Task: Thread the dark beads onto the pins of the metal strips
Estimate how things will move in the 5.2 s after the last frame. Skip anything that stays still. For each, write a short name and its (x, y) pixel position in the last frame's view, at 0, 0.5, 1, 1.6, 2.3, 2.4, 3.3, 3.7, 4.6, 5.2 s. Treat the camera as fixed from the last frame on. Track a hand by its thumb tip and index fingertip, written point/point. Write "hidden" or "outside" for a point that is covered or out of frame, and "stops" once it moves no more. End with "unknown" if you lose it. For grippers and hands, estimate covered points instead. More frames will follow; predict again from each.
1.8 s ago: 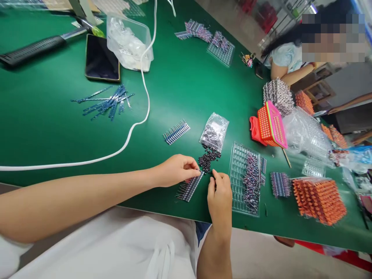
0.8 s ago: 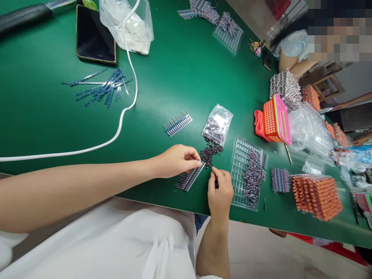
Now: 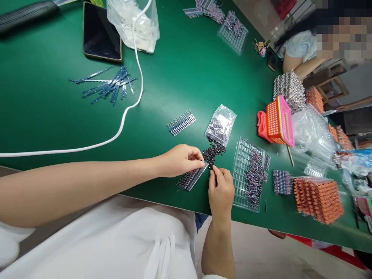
comb-like metal pin strip: (193, 177) (199, 183) (203, 187) (202, 185) (201, 184) (201, 184) (201, 182) (197, 186) stops
small dark bead: (213, 166) (216, 173) (217, 172) (215, 173) (213, 174) (213, 174) (217, 180) (213, 178) stops
left hand: (206, 165)/(203, 166) (210, 172)/(208, 174) (213, 178)/(209, 178) (209, 179)/(210, 179) (209, 177)/(211, 178) (209, 177)/(210, 178) (210, 175)/(208, 177) (210, 177)/(207, 179) stops
right hand: (214, 173)/(212, 166) (218, 174)/(215, 176) (219, 175)/(217, 176) (215, 177)/(216, 176) (213, 180)/(214, 175) (212, 180)/(215, 175) (216, 181)/(216, 181) (214, 180)/(213, 179) stops

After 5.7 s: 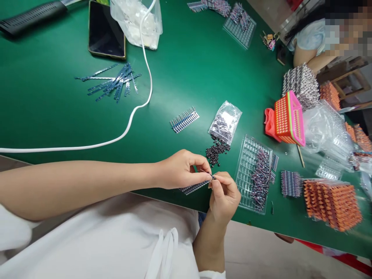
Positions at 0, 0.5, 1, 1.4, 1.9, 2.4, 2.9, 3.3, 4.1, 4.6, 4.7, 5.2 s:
comb-like metal pin strip: (195, 187) (194, 188) (192, 190) (192, 190) (192, 189) (193, 188) (192, 189) (192, 187) (189, 191) stops
small dark bead: (214, 177) (213, 181) (213, 181) (212, 183) (212, 181) (212, 181) (212, 181) (212, 180) (209, 185) (208, 186) stops
left hand: (210, 178)/(208, 180) (211, 179)/(207, 182) (210, 178)/(207, 182) (210, 179)/(206, 184) (210, 178)/(206, 182) (209, 178)/(206, 182) (209, 178)/(206, 183) (209, 178)/(206, 183) (208, 182)/(203, 189) stops
right hand: (214, 180)/(214, 180) (213, 183)/(213, 181) (213, 181)/(212, 181) (210, 183)/(211, 182) (212, 182)/(211, 180) (212, 181)/(212, 180) (212, 182)/(211, 181) (212, 181)/(211, 180) (208, 185)/(210, 184) stops

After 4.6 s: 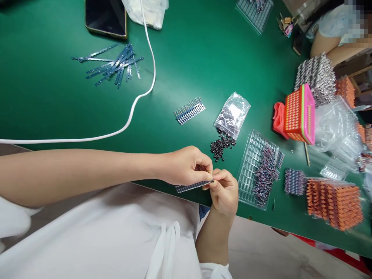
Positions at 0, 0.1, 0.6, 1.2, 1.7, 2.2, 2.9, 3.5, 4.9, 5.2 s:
comb-like metal pin strip: (193, 186) (193, 186) (193, 185) (199, 178) (203, 180) (203, 179) (201, 174) (200, 168) (196, 165) (197, 165)
small dark bead: (212, 181) (212, 182) (210, 180) (216, 170) (216, 175) hidden hidden hidden hidden hidden
single metal pin with bead: hidden hidden hidden hidden hidden (222, 178) (275, 178) hidden hidden hidden
left hand: (211, 178)/(207, 185) (211, 178)/(206, 186) (211, 178)/(205, 186) (213, 172)/(213, 170) (217, 175)/(210, 180) (220, 175)/(210, 177) (220, 166)/(210, 168) (216, 160)/(210, 162) (214, 154)/(208, 158) (214, 154)/(208, 158)
right hand: (211, 181)/(214, 180) (211, 182)/(213, 181) (211, 181)/(212, 180) (218, 173)/(218, 172) (220, 179)/(218, 176) (236, 184)/(233, 182) (274, 196)/(272, 193) (228, 169)/(224, 162) (223, 166)/(220, 161) (223, 168)/(219, 161)

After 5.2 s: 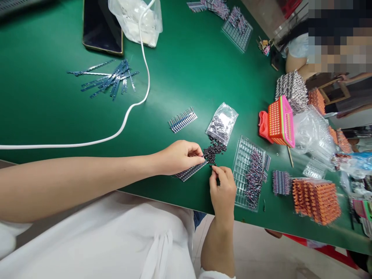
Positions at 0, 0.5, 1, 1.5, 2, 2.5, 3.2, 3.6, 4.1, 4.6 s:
comb-like metal pin strip: (191, 170) (190, 171) (191, 171) (191, 171) (191, 171) (192, 171) (205, 183) (207, 182) (201, 176) (204, 177)
left hand: (206, 160)/(201, 163) (207, 160)/(201, 163) (206, 160)/(201, 163) (207, 161)/(201, 164) (206, 160)/(201, 163) (207, 162)/(202, 165) (211, 182)/(211, 182) (210, 181)/(212, 182) (209, 179)/(210, 181) (210, 175)/(211, 177)
right hand: (215, 173)/(211, 166) (214, 172)/(210, 167) (214, 174)/(210, 171) (218, 181)/(216, 176) (215, 180)/(211, 172) (214, 174)/(211, 174) (217, 178)/(219, 176) (216, 177)/(219, 175) (214, 176)/(216, 173) (212, 177)/(214, 174)

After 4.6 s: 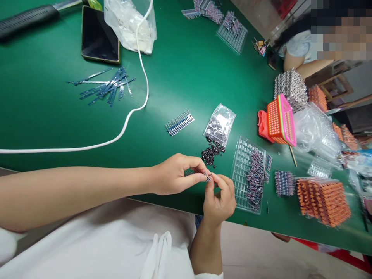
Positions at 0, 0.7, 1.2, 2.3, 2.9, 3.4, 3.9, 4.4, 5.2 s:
comb-like metal pin strip: (201, 179) (198, 185) (197, 184) (192, 188) (189, 191) (187, 193) (185, 194) (188, 190) (189, 188)
small dark bead: (210, 175) (211, 178) (211, 178) (209, 182) (206, 185) (204, 187) (202, 189) (205, 183) (207, 178)
left hand: (206, 177)/(208, 179) (208, 177)/(205, 179) (208, 177)/(205, 179) (205, 179)/(202, 182) (204, 182)/(199, 187) (202, 184)/(198, 191) (201, 186)/(196, 192) (204, 182)/(198, 185) (205, 181)/(204, 180)
right hand: (210, 179)/(212, 176) (213, 181)/(212, 181) (213, 181)/(211, 181) (209, 183)/(208, 183) (206, 185)/(207, 182) (204, 187)/(205, 186) (201, 189)/(202, 188) (205, 183)/(205, 182) (209, 180)/(208, 180)

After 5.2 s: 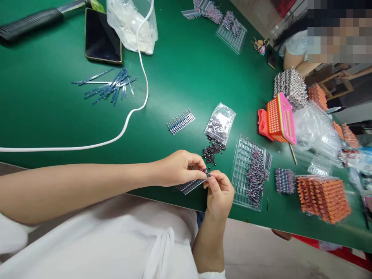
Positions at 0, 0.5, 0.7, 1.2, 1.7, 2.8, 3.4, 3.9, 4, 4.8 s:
comb-like metal pin strip: (191, 184) (194, 182) (197, 187) (195, 177) (195, 168) (192, 167) (192, 168) (200, 181) (201, 181) (197, 183)
single metal pin with bead: hidden hidden (208, 181) (266, 174) hidden hidden hidden hidden hidden hidden
left hand: (206, 178)/(205, 177) (206, 177)/(201, 182) (205, 181)/(200, 187) (209, 173)/(201, 175) (206, 161)/(201, 162) (205, 159)/(201, 161) (205, 160)/(201, 162) (210, 178)/(206, 175) (211, 178)/(207, 176) (211, 173)/(203, 171)
right hand: (210, 177)/(209, 177) (209, 179)/(208, 179) (209, 182)/(207, 181) (270, 192)/(268, 190) (241, 185)/(241, 180) (213, 172)/(209, 165) (210, 166)/(208, 168) (214, 175)/(214, 174) stops

